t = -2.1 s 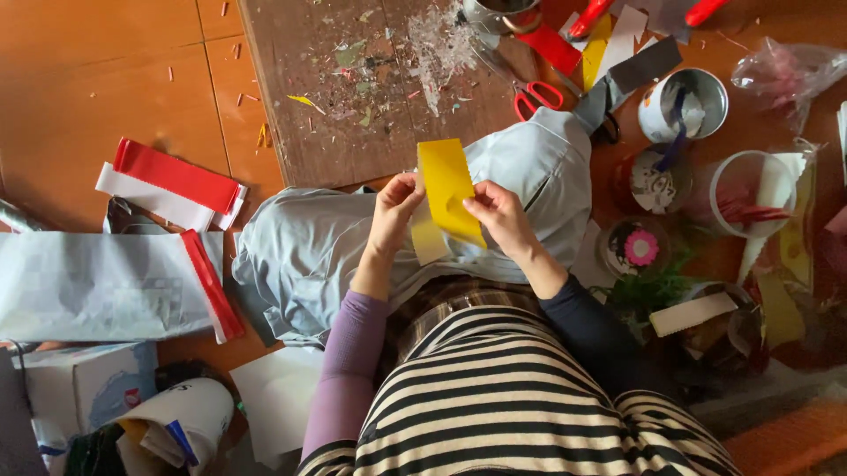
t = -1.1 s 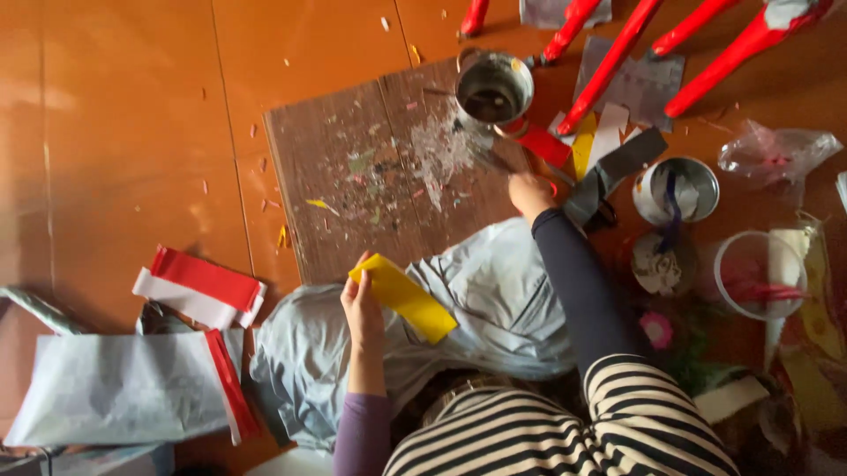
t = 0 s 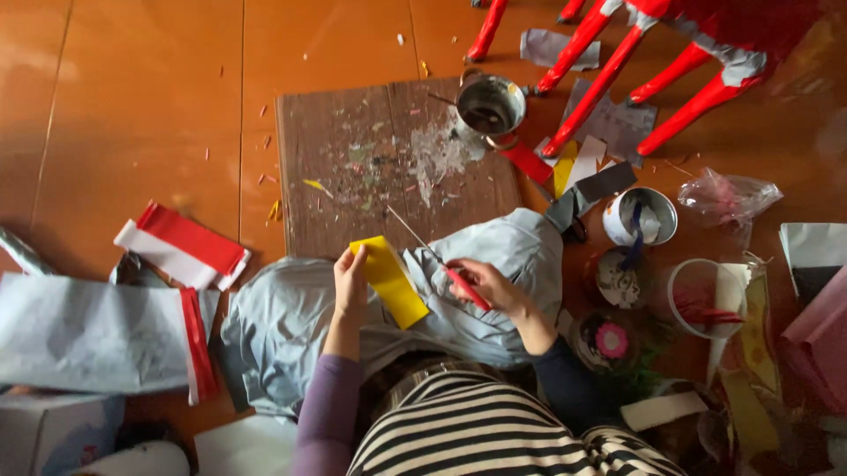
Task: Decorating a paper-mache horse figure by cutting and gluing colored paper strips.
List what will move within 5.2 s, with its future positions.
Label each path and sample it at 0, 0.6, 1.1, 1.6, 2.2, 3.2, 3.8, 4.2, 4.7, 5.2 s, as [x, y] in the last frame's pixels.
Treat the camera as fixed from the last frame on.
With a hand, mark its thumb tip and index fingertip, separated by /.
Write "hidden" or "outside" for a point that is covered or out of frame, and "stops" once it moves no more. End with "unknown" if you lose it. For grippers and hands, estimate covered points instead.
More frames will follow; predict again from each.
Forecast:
yellow paper strip with white back: [390, 280] [383, 274] [375, 249] [408, 277] [412, 277] [418, 285] [440, 300] [435, 292] [433, 286] [439, 249]
red-handled scissors: [445, 267] [449, 303] [435, 293] [439, 288] [441, 301] [475, 195] stops
left hand: [362, 248]/[369, 244] [355, 241]/[367, 233] [363, 242]/[376, 236] [408, 274]/[410, 270] [409, 275]/[409, 273] [401, 279]/[407, 277] [412, 274]/[402, 234] [421, 274]/[408, 233] [433, 286]/[426, 280] [384, 268]/[381, 271]
right hand: [453, 288]/[444, 268] [459, 319]/[453, 315] [456, 317]/[435, 313] [466, 302]/[433, 313] [461, 313]/[439, 322] [421, 283]/[402, 270] [432, 273]/[431, 263] [434, 268]/[434, 261] [459, 241]/[457, 235] [504, 221]/[503, 224]

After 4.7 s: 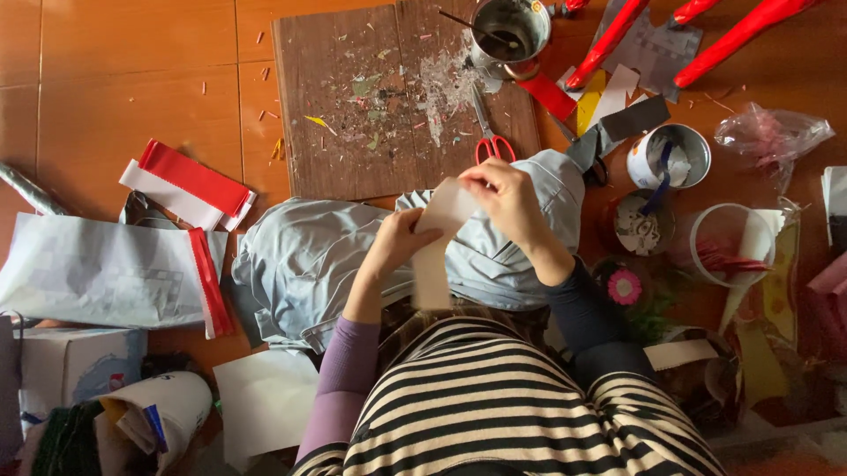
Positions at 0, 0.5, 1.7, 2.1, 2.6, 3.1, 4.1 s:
yellow paper strip with white back: [437, 231] [444, 193] [440, 191] [439, 216] [441, 246] stops
left hand: [437, 232]/[429, 225] [385, 212]/[382, 216] [378, 204]/[380, 203] [364, 229]/[367, 228] [372, 266]/[399, 246] [446, 240]/[455, 239] [438, 228]/[451, 241]
right hand: [465, 183]/[464, 176] [516, 161]/[514, 165] [506, 175]/[505, 178] [515, 196]/[511, 195] [508, 204]/[495, 211] [471, 190]/[454, 184] [440, 212]/[440, 219]

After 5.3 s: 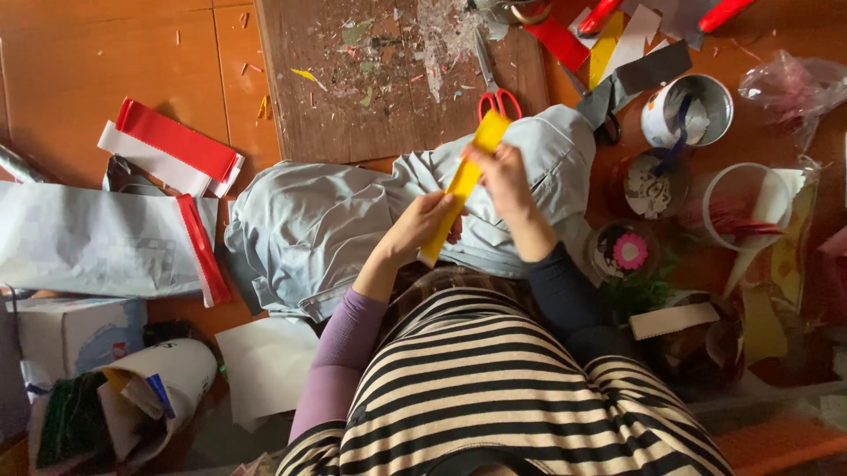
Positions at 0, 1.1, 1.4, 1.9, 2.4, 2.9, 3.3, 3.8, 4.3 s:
yellow paper strip with white back: [463, 186] [555, 142] [547, 139] [546, 135] [544, 137] [513, 153] [490, 165] [463, 154] [399, 208]
left hand: [450, 192]/[462, 211] [452, 256]/[466, 232] [475, 281]/[486, 248] [385, 214]/[389, 190] [439, 232]/[436, 201] [467, 171]/[463, 167] [455, 181]/[457, 199] [418, 176]/[419, 172] [392, 162]/[403, 159]
right hand: [463, 151]/[460, 161] [544, 136]/[534, 146] [535, 131]/[526, 140] [535, 130]/[525, 138] [533, 130]/[524, 136] [488, 156]/[480, 164] [527, 115]/[519, 124] [459, 151]/[461, 154] [436, 187]/[438, 185]

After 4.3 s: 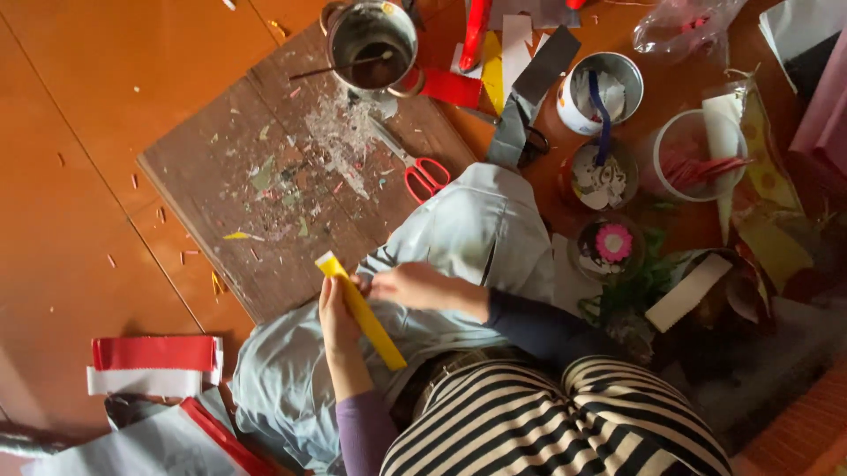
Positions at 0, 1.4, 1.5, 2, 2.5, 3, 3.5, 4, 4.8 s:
yellow paper strip with white back: [361, 312] [356, 314] [354, 312] [339, 299] [341, 302] stops
black-handled scissors: [523, 136] [494, 148] [493, 151] [472, 167] [426, 245] [396, 288] [375, 314] [370, 302] [365, 311]
left hand: [334, 277]/[343, 268] [328, 281]/[333, 274] [327, 280]/[331, 273] [289, 277]/[316, 266] [303, 269]/[312, 262] [297, 270]/[312, 277] [307, 276]/[319, 281] [306, 278]/[320, 281] [302, 280]/[318, 289]
right hand: [378, 285]/[380, 281] [499, 168]/[507, 158] [499, 167]/[506, 165] [467, 185]/[465, 162] [428, 263]/[411, 234] [414, 301]/[394, 288] [396, 349]/[363, 295] [382, 331]/[366, 287] [383, 342]/[360, 292]

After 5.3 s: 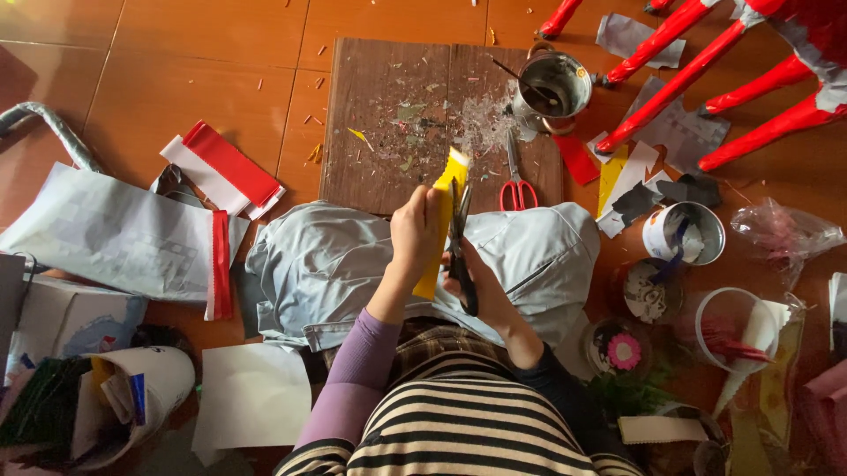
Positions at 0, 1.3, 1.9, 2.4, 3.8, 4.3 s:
yellow paper strip with white back: [442, 225] [440, 208] [445, 201] [444, 205] [444, 196] [449, 192]

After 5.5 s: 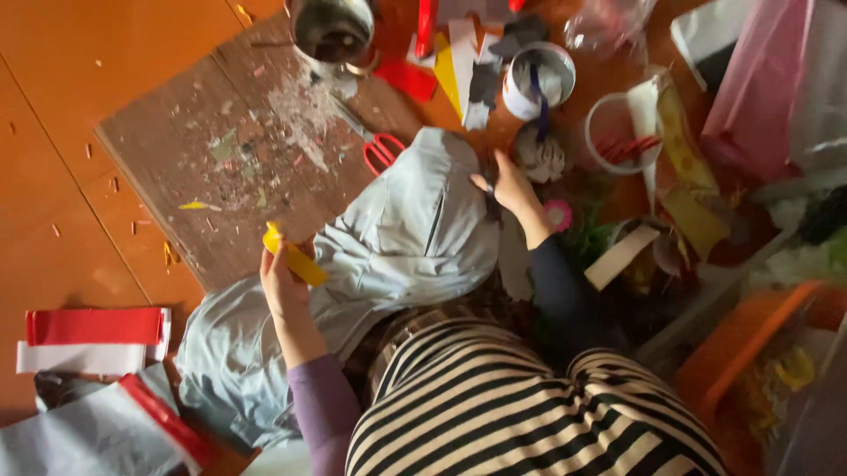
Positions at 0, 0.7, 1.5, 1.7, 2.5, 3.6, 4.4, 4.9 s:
yellow paper strip with white back: [295, 258] [292, 253] [343, 248] [349, 235] [346, 257] [339, 251] [322, 251] [306, 261]
black-handled scissors: [488, 189] [495, 199] [502, 210] stops
left hand: [280, 241]/[282, 233] [277, 237]/[279, 228] [351, 251]/[342, 223] [355, 252]/[342, 218] [301, 239]/[309, 221] [294, 236]/[290, 223] [299, 241]/[301, 235] [260, 254]/[255, 252]
right hand: [471, 178]/[488, 156] [483, 200]/[488, 175] [348, 221]/[340, 234] [353, 216]/[347, 217] [345, 251]/[339, 262] [343, 253]/[333, 248] [344, 250]/[339, 252] [358, 255]/[366, 259]

